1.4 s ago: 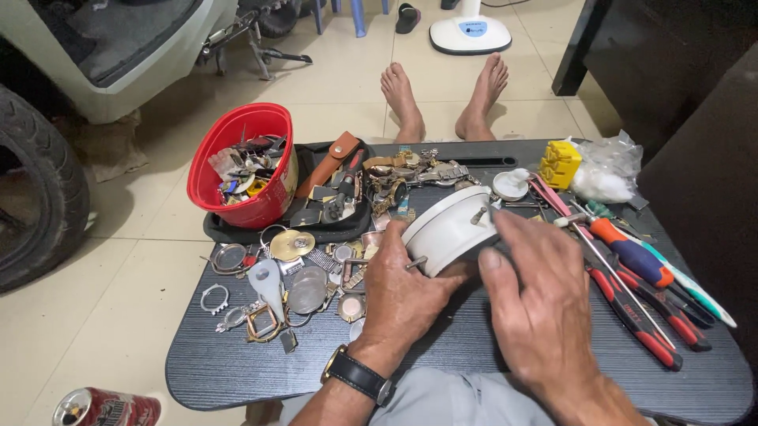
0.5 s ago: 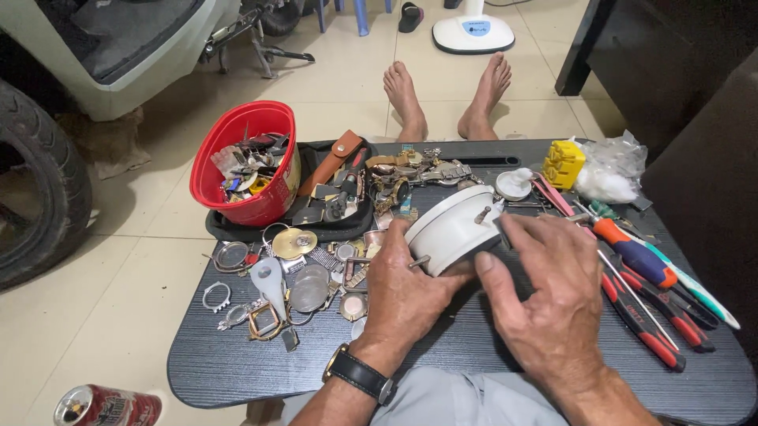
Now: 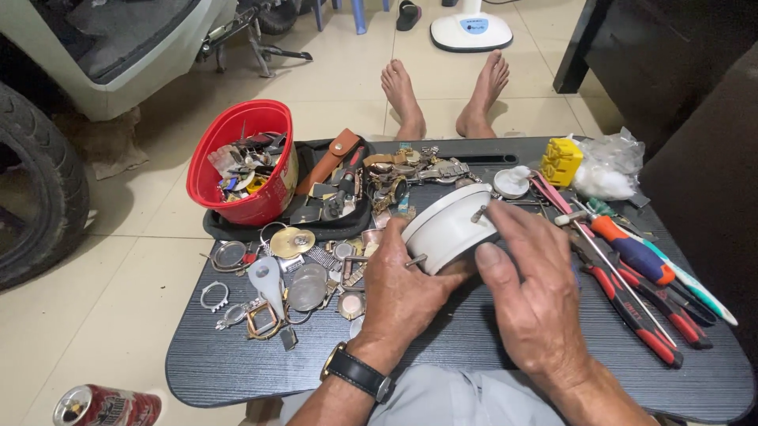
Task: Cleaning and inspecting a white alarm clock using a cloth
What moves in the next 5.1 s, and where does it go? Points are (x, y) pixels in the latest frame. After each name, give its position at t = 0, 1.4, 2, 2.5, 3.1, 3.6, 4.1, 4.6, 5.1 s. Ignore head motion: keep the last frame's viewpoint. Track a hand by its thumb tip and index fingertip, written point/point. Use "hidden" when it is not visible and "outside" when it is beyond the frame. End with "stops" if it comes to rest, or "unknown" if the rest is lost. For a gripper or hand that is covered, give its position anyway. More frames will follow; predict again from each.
small dark gray cloth: (502, 246) (510, 224) (511, 242) (492, 244) (474, 263) (481, 248) (491, 240) (491, 243) (484, 237)
left hand: (473, 268)/(422, 229) (467, 258)/(419, 209) (472, 269)/(432, 230) (458, 267)/(422, 221) (442, 257)/(424, 234) (452, 264)/(423, 232) (453, 276)/(421, 225) (455, 267)/(425, 231) (452, 267)/(422, 229)
right hand: (489, 251)/(488, 208) (483, 225)/(498, 184) (478, 230)/(501, 199) (462, 239)/(486, 195) (446, 262)/(470, 202) (458, 257)/(481, 198) (460, 222)/(482, 185) (457, 232)/(487, 191) (457, 269)/(488, 211)

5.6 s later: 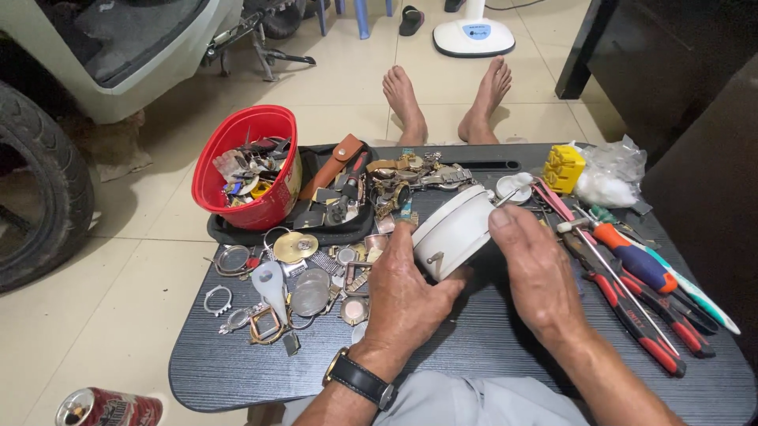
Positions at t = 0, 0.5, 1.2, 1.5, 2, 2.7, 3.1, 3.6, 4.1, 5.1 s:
small dark gray cloth: (494, 258) (498, 260) (487, 257) (482, 256) (486, 252) (491, 247) (486, 253) (479, 260) (471, 268) (509, 237)
left hand: (465, 276)/(427, 231) (460, 276)/(423, 236) (437, 267)/(424, 239) (453, 269)/(424, 234) (452, 278)/(421, 231) (453, 277)/(421, 226) (448, 265)/(422, 236) (444, 265)/(428, 237) (445, 266)/(423, 237) (461, 273)/(424, 235)
right hand: (502, 218)/(491, 217) (499, 224)/(490, 205) (437, 271)/(462, 206) (452, 261)/(475, 205) (458, 266)/(471, 209) (464, 242)/(489, 197) (442, 263)/(470, 198) (426, 272)/(432, 214) (443, 270)/(465, 210) (494, 239)/(508, 218)

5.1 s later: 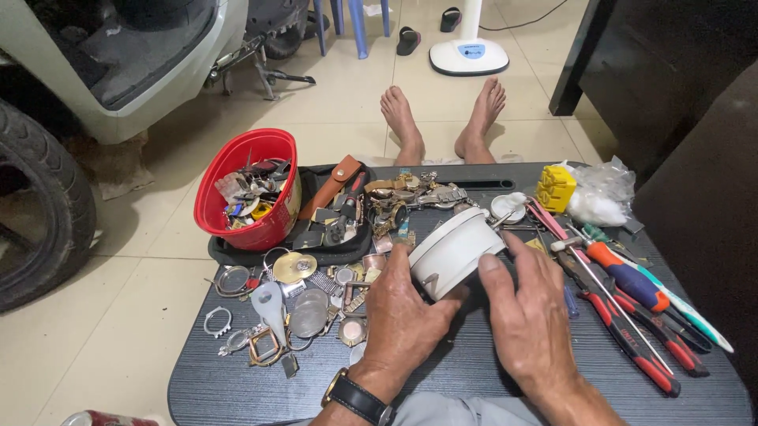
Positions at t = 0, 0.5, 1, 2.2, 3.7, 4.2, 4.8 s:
small dark gray cloth: (506, 260) (491, 280) (481, 262) hidden hidden hidden (470, 270)
left hand: (459, 296)/(423, 258) (477, 294)/(433, 260) (461, 285)/(430, 243) (467, 295)/(421, 251) (478, 293)/(422, 244) (469, 295)/(423, 251) (455, 281)/(422, 252)
right hand: (490, 263)/(505, 241) (503, 248)/(498, 235) (448, 273)/(479, 218) (481, 239)/(479, 212) (496, 237)/(492, 219) (485, 244)/(485, 218) (443, 267)/(456, 215)

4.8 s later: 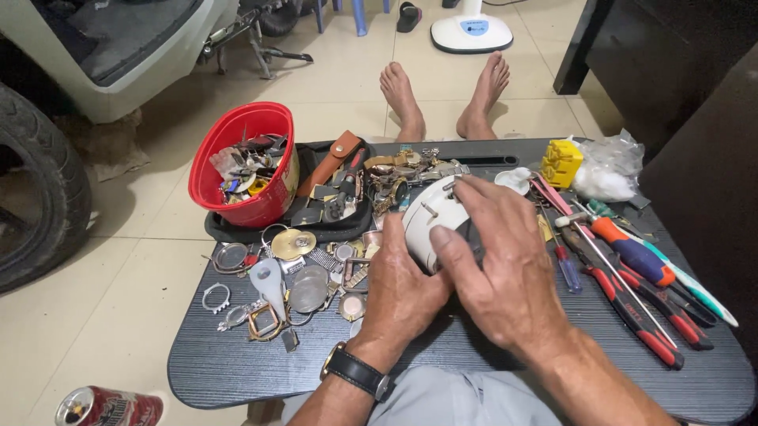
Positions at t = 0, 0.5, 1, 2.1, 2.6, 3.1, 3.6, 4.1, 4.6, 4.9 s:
small dark gray cloth: (470, 240) (456, 246) (457, 249) (496, 226) (473, 244) (463, 195) (492, 197) (474, 198) (470, 194) hidden
left hand: (454, 254)/(420, 225) (459, 262)/(421, 225) (469, 272)/(425, 228) (472, 265)/(423, 224) (471, 270)/(423, 229) (473, 268)/(423, 228) (471, 268)/(424, 226) (477, 267)/(426, 228) (471, 267)/(424, 225) (478, 266)/(420, 218)
right hand: (442, 236)/(457, 184) (439, 270)/(453, 213) (433, 281)/(447, 209) (469, 212)/(476, 181) (472, 196)/(472, 171) (474, 221)/(463, 185) (503, 221)/(498, 193) (491, 227)/(478, 196) (477, 219)/(472, 189) (483, 209)/(458, 183)

